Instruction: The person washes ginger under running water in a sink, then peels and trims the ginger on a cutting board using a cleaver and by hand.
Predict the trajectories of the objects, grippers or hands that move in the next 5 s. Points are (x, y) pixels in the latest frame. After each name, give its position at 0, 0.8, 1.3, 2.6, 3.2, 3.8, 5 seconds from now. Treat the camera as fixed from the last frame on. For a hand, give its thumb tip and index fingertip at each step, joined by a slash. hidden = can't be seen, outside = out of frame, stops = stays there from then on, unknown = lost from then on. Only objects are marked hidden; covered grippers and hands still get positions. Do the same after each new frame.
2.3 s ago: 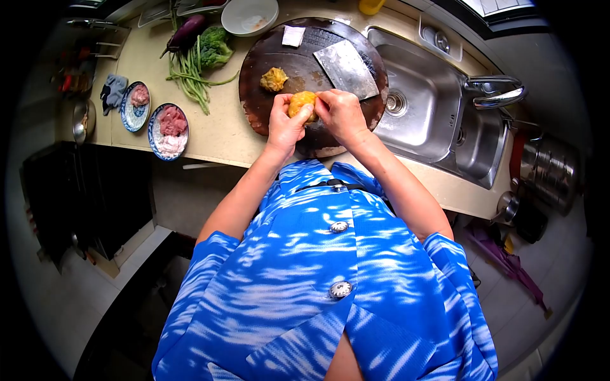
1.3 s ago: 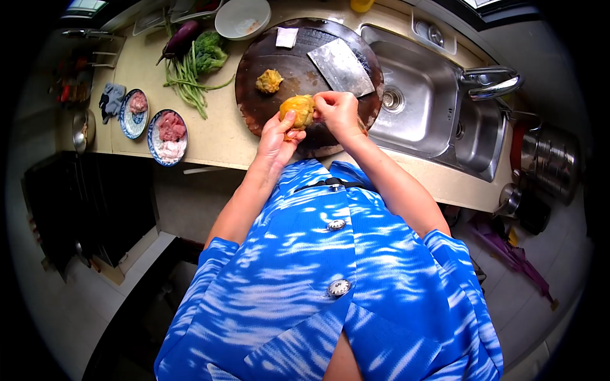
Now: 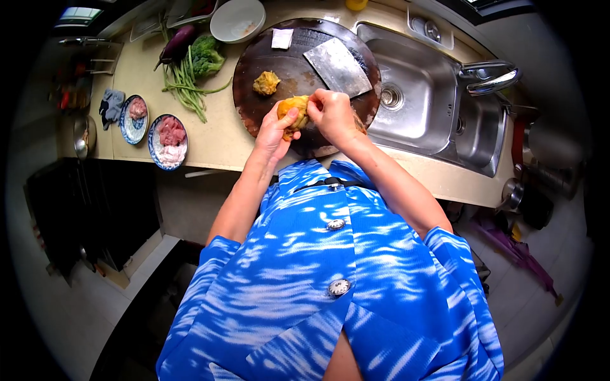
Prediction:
left hand: (296, 108)/(296, 101) (288, 112)/(287, 100) (300, 118)/(294, 103) (281, 102)/(295, 102) (307, 115)/(305, 108) (311, 125)/(306, 111) (309, 121)/(306, 104)
right hand: (311, 102)/(315, 102) (303, 111)/(307, 104) (311, 110)/(312, 111) (309, 110)/(314, 116) (326, 99)/(325, 95) (319, 114)/(318, 108) (322, 113)/(323, 114)

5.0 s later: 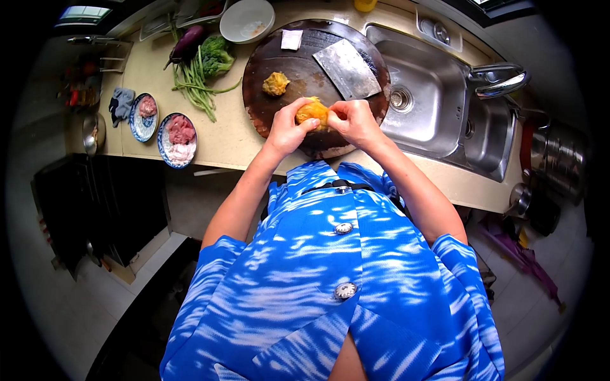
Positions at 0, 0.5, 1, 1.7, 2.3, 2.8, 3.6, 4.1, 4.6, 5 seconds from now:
large yellow ginger piece: (313, 116) (315, 116) (316, 115) (316, 117) (319, 115) (308, 111) (315, 123) (319, 123) stops
yellow ginger peel scraps: hidden hidden hidden (344, 101) (345, 97) (366, 92) hidden hidden (349, 112) (348, 107)
left hand: (318, 122)/(315, 105) (319, 121)/(317, 104) (316, 123)/(316, 104) (317, 132)/(314, 107) (320, 129)/(323, 103) (311, 115)/(313, 104) (322, 129)/(317, 116) (326, 128)/(321, 116) (324, 133)/(321, 118) (324, 136)/(323, 120)
right hand: (331, 114)/(332, 115) (332, 114)/(332, 113) (339, 106)/(334, 110) (349, 94)/(349, 98) (329, 98)/(338, 102) (362, 71)/(359, 83) (327, 113)/(328, 112) (336, 114)/(333, 115) (337, 117)/(336, 117) (335, 121)/(333, 118)

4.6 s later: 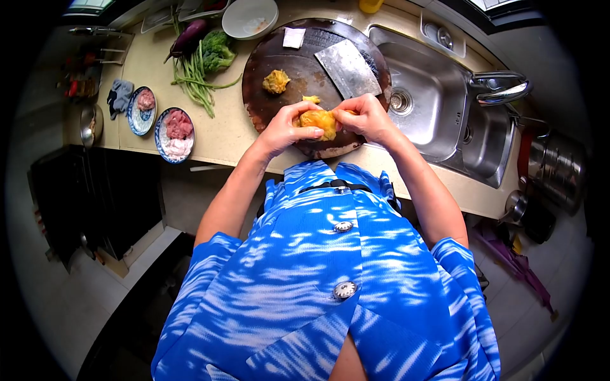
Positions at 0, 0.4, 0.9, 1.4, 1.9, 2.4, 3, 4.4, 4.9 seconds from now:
large yellow ginger piece: (317, 123) (317, 128) (319, 121) (311, 118) (311, 116) (317, 117) (312, 111) (320, 126) (321, 132)
yellow ginger peel scraps: (349, 113) (349, 108) (349, 102) (348, 96) (347, 111) (347, 112) (349, 113) hidden hidden
left hand: (323, 133)/(321, 118) (324, 136)/(323, 120) (319, 133)/(323, 114) (311, 122)/(315, 103) (317, 118)/(316, 107) (324, 123)/(320, 108) (318, 120)/(317, 102) (325, 130)/(321, 121) (323, 135)/(320, 128)
right hand: (337, 118)/(336, 118) (335, 122)/(333, 119) (340, 110)/(336, 110) (351, 97)/(341, 95) (326, 112)/(329, 115) (333, 113)/(332, 117) (330, 112)/(329, 112) (336, 124)/(341, 125) (335, 130)/(335, 126)

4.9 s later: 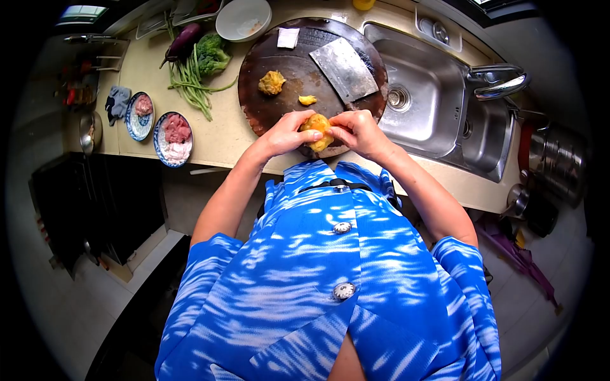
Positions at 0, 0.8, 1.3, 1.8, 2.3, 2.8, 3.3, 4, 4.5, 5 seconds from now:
large yellow ginger piece: (317, 131) (320, 135) (320, 131) (322, 128) (323, 134) (319, 117) (317, 121) (319, 124) (316, 125) (312, 124)
left hand: (320, 135)/(317, 128) (325, 141)/(322, 134) (324, 136)/(325, 126) (320, 136)/(325, 117) (317, 145)/(321, 121) (318, 128)/(317, 106) (319, 128)/(316, 109) (320, 129)/(320, 117) (320, 118)/(321, 114) (318, 115)/(315, 114)
right hand: (332, 129)/(332, 125) (337, 126)/(334, 126) (333, 121)/(333, 123) (335, 113)/(333, 119) (342, 104)/(341, 112) (352, 103)/(342, 104) (332, 118)/(334, 115) (335, 116)/(335, 113) (326, 127)/(337, 130) (322, 128)/(332, 132)

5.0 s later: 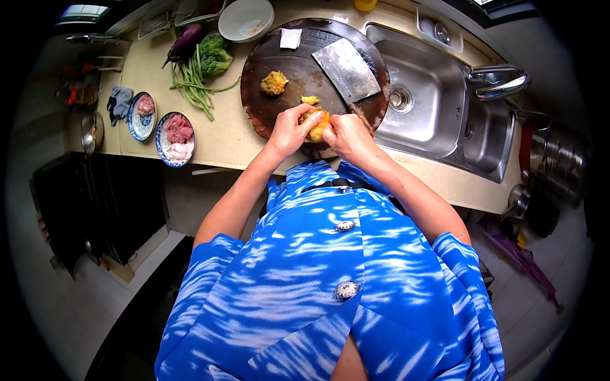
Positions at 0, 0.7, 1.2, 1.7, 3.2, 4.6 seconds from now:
large yellow ginger piece: (315, 124) (286, 110) (269, 104) stops
steel cleaver: (346, 70) (346, 70) (346, 70) (346, 70) hidden (368, 20)
yellow ginger peel scraps: hidden (347, 114) (319, 113) (314, 115) (241, 232) hidden
left hand: (321, 115)/(317, 114) (278, 98)/(273, 97) (311, 87)/(334, 93) (310, 87)/(319, 95) (233, 231)/(232, 229) (274, 87)/(278, 83)
right hand: (325, 128)/(334, 132) (356, 94)/(337, 103) (328, 110)/(316, 97) (359, 101)/(349, 104) (277, 139)/(282, 145) (368, 54)/(369, 45)

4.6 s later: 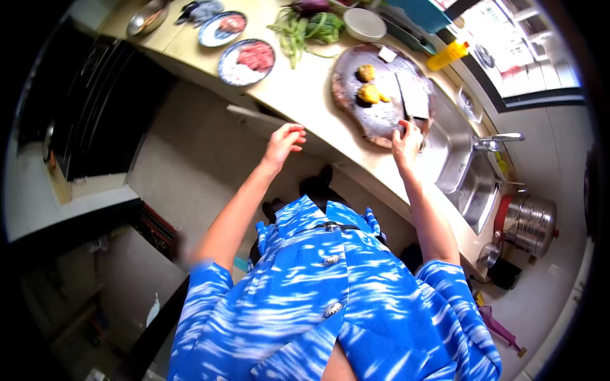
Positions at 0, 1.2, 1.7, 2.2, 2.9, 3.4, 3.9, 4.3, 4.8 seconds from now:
large yellow ginger piece: (368, 93) (363, 125) (366, 136) (379, 133) (379, 123) (377, 123) (380, 123) stops
steel cleaver: (413, 96) (406, 121) (402, 136) (404, 137) (407, 138) (385, 145) (385, 143) (383, 137) (382, 129)
left hand: (298, 132)/(302, 128) (360, 114)/(355, 113) (367, 126)/(363, 121) (379, 142)/(383, 129) (371, 131)/(371, 114) (368, 129)/(365, 124) (370, 119)/(371, 118) (380, 121)/(374, 110) (383, 126)/(372, 111)
right hand: (396, 131)/(401, 122) (417, 151)/(413, 157) (414, 166)/(410, 170) (415, 168)/(412, 172) (417, 170)/(413, 172) (407, 180)/(409, 163) (410, 177)/(410, 159) (408, 172)/(406, 155) (406, 159)/(404, 151)

